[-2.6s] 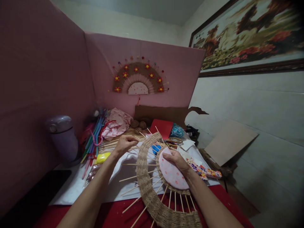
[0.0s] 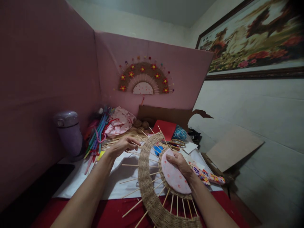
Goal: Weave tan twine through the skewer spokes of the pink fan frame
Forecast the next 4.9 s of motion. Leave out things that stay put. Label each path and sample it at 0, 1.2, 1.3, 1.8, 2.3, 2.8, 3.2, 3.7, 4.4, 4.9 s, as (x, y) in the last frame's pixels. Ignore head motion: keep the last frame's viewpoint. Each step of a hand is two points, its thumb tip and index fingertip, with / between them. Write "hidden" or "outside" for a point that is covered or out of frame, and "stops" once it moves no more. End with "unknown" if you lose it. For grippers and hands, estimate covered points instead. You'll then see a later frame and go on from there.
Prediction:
woven fan frame with pink center and skewer spokes: (164, 181) (165, 182) (165, 182) (165, 182) (165, 181) (166, 181) (166, 179) (164, 174) (163, 176) (166, 176)
tan twine strand: (135, 150) (137, 146) (136, 146) (137, 151) (136, 151) (135, 151) (135, 149) (139, 145) (137, 151) (137, 153)
left hand: (136, 148)/(140, 146) (135, 139)/(135, 139) (135, 138)/(135, 138) (139, 144)/(137, 146) (139, 148)/(139, 148) (140, 139)/(138, 147) (136, 135)/(139, 145) (140, 147)/(140, 145) (140, 149)/(140, 145) (143, 147)/(140, 147)
right hand: (166, 155)/(166, 157) (167, 154)/(167, 156) (167, 155)/(167, 157) (167, 154)/(167, 156) (167, 154)/(167, 156) (168, 154)/(167, 156) (170, 152)/(169, 154) (175, 158)/(173, 158) (174, 158)/(171, 158) (175, 151)/(173, 155)

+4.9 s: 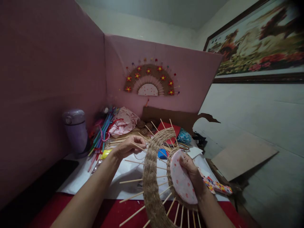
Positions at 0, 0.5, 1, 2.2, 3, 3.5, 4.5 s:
woven fan frame with pink center and skewer spokes: (169, 180) (169, 180) (169, 180) (171, 177) (173, 175) (173, 174) (174, 173)
tan twine strand: (140, 154) (140, 154) (140, 154) (142, 154) (143, 148) (145, 148) (147, 151)
left hand: (146, 148)/(143, 148) (142, 150)/(142, 148) (142, 150)/(142, 148) (146, 151)/(147, 151) (145, 139)/(144, 146) (146, 145)/(146, 146) (146, 152)/(149, 149)
right hand: (179, 155)/(177, 158) (179, 155)/(176, 158) (178, 156)/(175, 157) (180, 154)/(179, 159) (182, 151)/(179, 151) (182, 150)/(181, 152) (184, 149)/(182, 151)

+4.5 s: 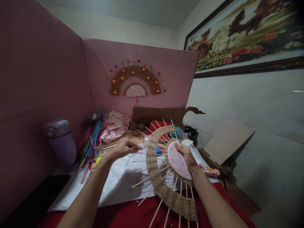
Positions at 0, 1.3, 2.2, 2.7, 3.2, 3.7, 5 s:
tan twine strand: (140, 151) (140, 154) (142, 155) (140, 152) (141, 157) (140, 161) (141, 160)
left hand: (139, 152)/(142, 150) (141, 156)/(147, 154) (142, 155)/(147, 154) (138, 149)/(142, 151) (141, 157)/(146, 157) (143, 160)/(148, 159) (143, 160)/(147, 162)

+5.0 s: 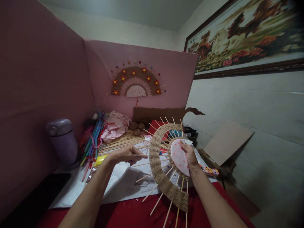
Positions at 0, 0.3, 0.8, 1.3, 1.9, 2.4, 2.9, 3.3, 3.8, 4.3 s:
tan twine strand: (142, 159) (142, 159) (142, 159) (141, 159) (141, 159) (141, 159) (142, 159) (144, 159) (142, 154) (141, 152)
left hand: (143, 159)/(147, 161) (143, 160)/(147, 161) (144, 160)/(146, 161) (144, 159)/(144, 162) (146, 158)/(144, 162) (146, 157)/(144, 161) (148, 159)/(149, 160) (146, 161)/(149, 156) (140, 161)/(143, 160) (138, 154)/(136, 157)

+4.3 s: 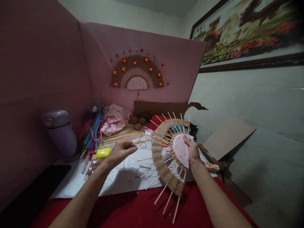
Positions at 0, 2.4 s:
left hand: (138, 148)/(136, 151) (142, 147)/(142, 158)

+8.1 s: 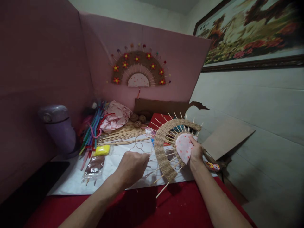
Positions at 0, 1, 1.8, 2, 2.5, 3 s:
left hand: (147, 159)/(147, 162) (153, 157)/(156, 157) (157, 159)/(159, 155) (155, 158)/(155, 147) (151, 161)/(151, 140) (152, 162)/(153, 142)

